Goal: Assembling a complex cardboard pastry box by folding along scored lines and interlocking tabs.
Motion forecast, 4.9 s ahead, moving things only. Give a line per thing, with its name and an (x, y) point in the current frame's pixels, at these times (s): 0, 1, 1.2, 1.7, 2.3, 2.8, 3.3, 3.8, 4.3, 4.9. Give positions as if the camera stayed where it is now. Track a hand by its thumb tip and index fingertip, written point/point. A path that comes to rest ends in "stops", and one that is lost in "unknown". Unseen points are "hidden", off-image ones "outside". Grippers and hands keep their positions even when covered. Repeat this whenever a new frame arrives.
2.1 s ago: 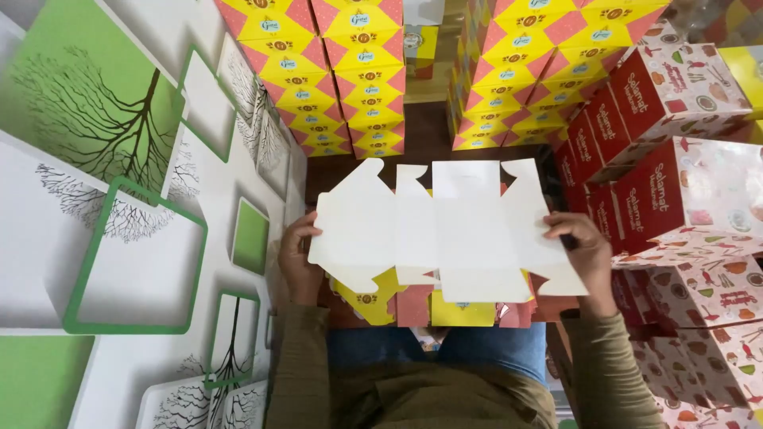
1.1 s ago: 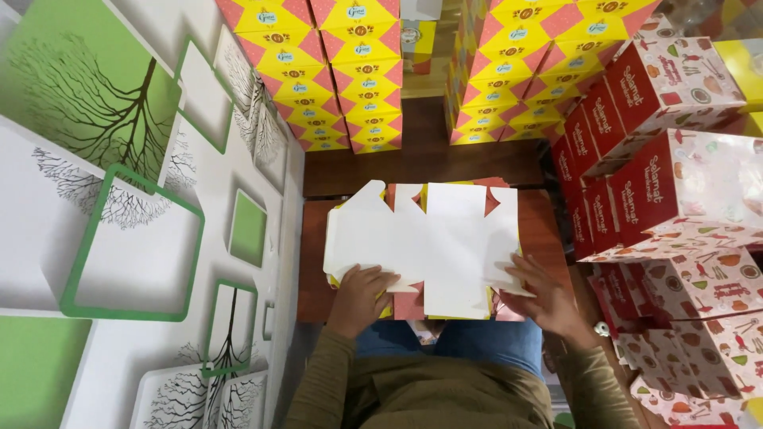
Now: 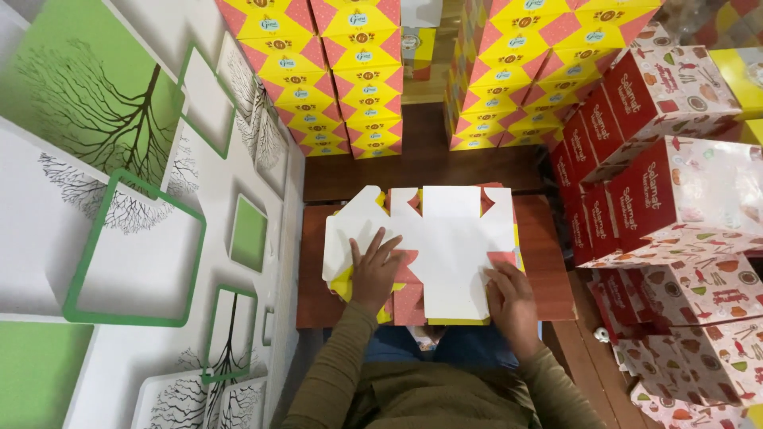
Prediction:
left hand: (400, 257)/(404, 254) (322, 370)/(324, 361) (323, 384)/(325, 378) (391, 340)/(389, 302) (411, 276)/(412, 267) (411, 273)/(423, 251) (429, 274)/(435, 261) (431, 271)/(421, 241) (431, 270)/(420, 238) (432, 271)/(429, 241)
right hand: (489, 282)/(485, 271) (463, 296)/(467, 266) (460, 296)/(462, 266) (468, 320)/(453, 274) (471, 277)/(481, 259) (472, 277)/(469, 257) (468, 277)/(463, 255) (461, 274)/(478, 228) (453, 228)/(487, 198) (487, 222)/(498, 200)

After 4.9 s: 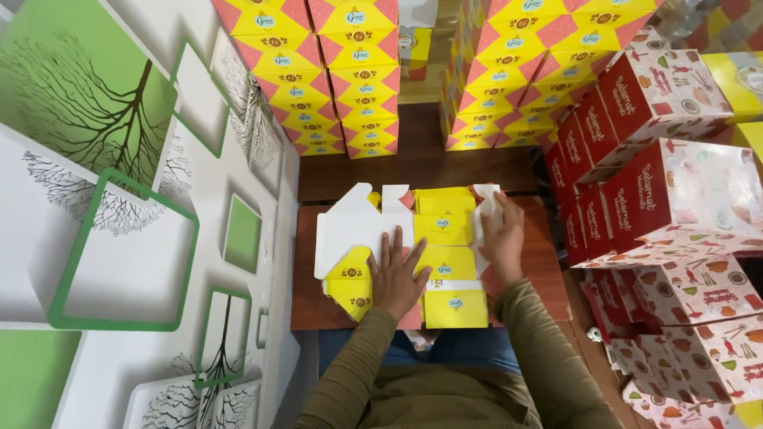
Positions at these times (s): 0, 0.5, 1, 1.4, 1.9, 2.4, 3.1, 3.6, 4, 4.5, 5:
left hand: (431, 267)/(427, 238) (430, 268)/(426, 239) (431, 267)/(427, 239) (430, 267)/(426, 239) (429, 266)/(425, 238) (377, 262)/(369, 240) (355, 225)/(355, 218) (391, 224)/(383, 203) (390, 231)/(391, 230) (386, 268)/(395, 257) (433, 268)/(430, 251)
right hand: (485, 219)/(497, 196) (504, 199)/(516, 182) (472, 241)/(476, 229) (489, 283)/(481, 235) (464, 242)/(472, 222) (463, 234)/(473, 218) (452, 247)/(456, 215) (449, 251)/(447, 225) (448, 253)/(447, 226) (500, 280)/(523, 254) (510, 284)/(505, 280)

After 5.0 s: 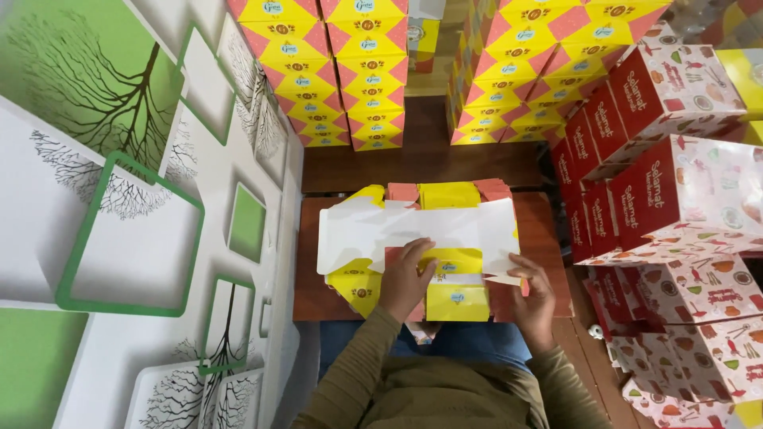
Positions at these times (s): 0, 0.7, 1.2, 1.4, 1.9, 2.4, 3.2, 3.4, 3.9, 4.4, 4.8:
yellow and pink cardboard pastry box: (429, 236) (424, 229) (418, 238) (420, 246) (419, 266) (417, 250) (450, 230) (441, 239) (452, 227) (450, 221) (454, 211)
left hand: (437, 262)/(435, 245) (441, 248)/(442, 233) (450, 286)/(450, 266) (450, 294)/(449, 277) (417, 241)/(442, 246) (418, 247)/(444, 253) (442, 294)/(445, 279) (427, 288)/(438, 262) (431, 264)/(425, 251) (436, 263)/(436, 252) (448, 267)/(447, 258)
right hand: (514, 280)/(509, 275) (482, 257)/(486, 244) (491, 251)/(498, 226) (475, 243)/(490, 206) (471, 257)/(465, 256) (465, 275)/(465, 273) (478, 242)/(479, 214) (481, 239)/(493, 207) (461, 248)/(466, 225) (456, 254)/(454, 241) (462, 256)/(459, 250)

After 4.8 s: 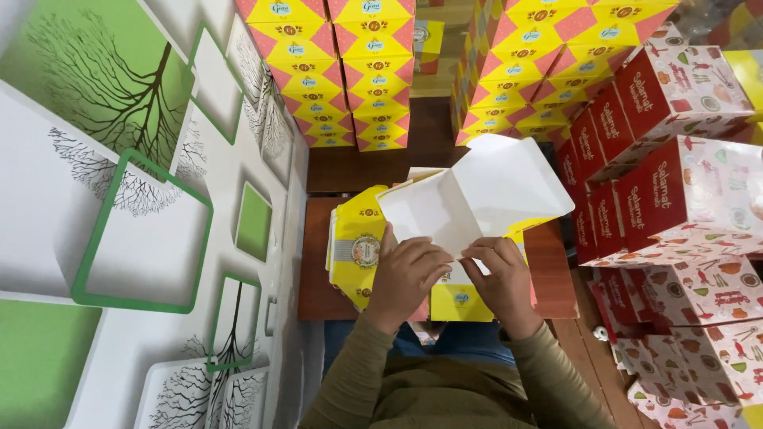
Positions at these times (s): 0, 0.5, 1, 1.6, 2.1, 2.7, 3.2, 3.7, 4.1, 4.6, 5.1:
yellow and pink cardboard pastry box: (459, 211) (470, 228) (457, 236) (446, 234) (456, 233) (456, 229) (485, 225) (441, 262) (441, 244) stops
left hand: (453, 267)/(452, 258) (400, 243)/(429, 215) (402, 238)/(419, 228) (409, 235)/(428, 235) (425, 238)/(439, 232) (437, 248)/(446, 237) (394, 259)/(384, 231) (412, 284)/(383, 227) (415, 274)/(383, 227) (424, 260)/(401, 228) (417, 252)/(403, 237)
right hand: (466, 256)/(464, 250) (468, 270)/(468, 267) (447, 268)/(446, 248) (462, 240)/(466, 256) (460, 242)/(461, 257) (452, 250)/(457, 242) (461, 261)/(478, 260) (477, 267)/(466, 260) (537, 251)/(512, 227) (468, 271)/(494, 230) (466, 267)/(481, 230)

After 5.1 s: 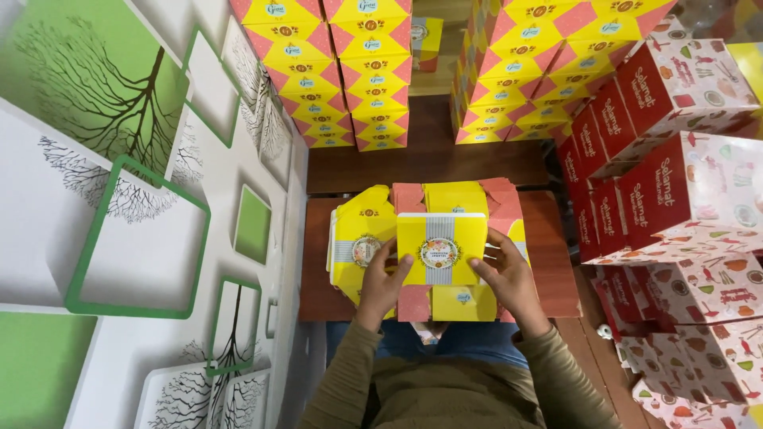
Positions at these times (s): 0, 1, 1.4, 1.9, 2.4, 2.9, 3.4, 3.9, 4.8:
yellow and pink cardboard pastry box: (441, 249) (441, 246) (442, 246) (433, 248) (415, 249) (416, 254) (418, 258) (419, 257) (431, 250)
left hand: (416, 253)/(402, 237) (399, 249)/(406, 240) (403, 246)/(408, 236) (412, 288)/(374, 223) (353, 278)/(363, 220) (423, 256)/(441, 245) (416, 245)/(425, 242) (417, 249)/(426, 247) (407, 306)/(375, 231)
right hand: (465, 267)/(481, 230) (473, 253)/(474, 232) (474, 255)/(472, 235) (476, 272)/(478, 241) (460, 278)/(458, 253) (452, 282)/(444, 264) (449, 290)/(439, 276) (448, 286)/(439, 266) (464, 275)/(474, 228)

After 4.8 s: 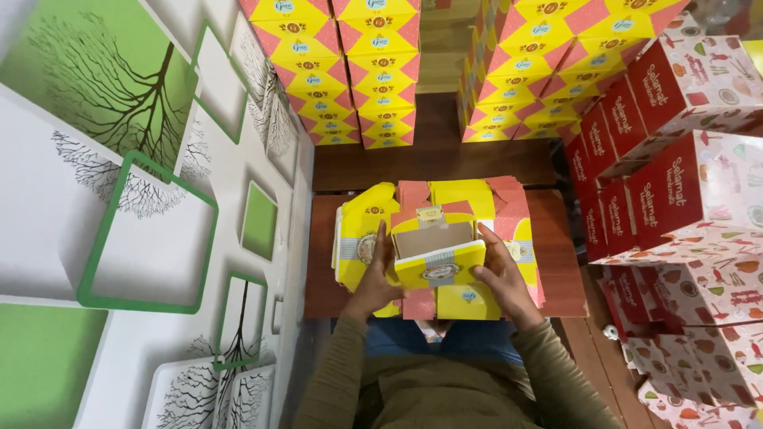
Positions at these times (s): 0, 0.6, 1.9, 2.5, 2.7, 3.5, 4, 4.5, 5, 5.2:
yellow and pink cardboard pastry box: (436, 248) (445, 242) (445, 242) (441, 250) (449, 233) (442, 228) (450, 242) stops
left hand: (412, 303)/(381, 228) (407, 244)/(398, 206) (403, 235)/(407, 203) (412, 237)/(411, 201) (437, 260)/(410, 203) (423, 261)/(388, 205) (424, 259)/(425, 233) (424, 252)/(427, 213) (417, 248)/(429, 211) (409, 247)/(426, 215)
right hand: (469, 273)/(479, 226) (490, 239)/(481, 214) (484, 235)/(489, 202) (482, 246)/(480, 224) (507, 240)/(497, 218) (480, 248)/(488, 218) (488, 242)/(501, 213) (465, 251)/(470, 221) (478, 259)/(483, 248) (478, 262)/(488, 256)

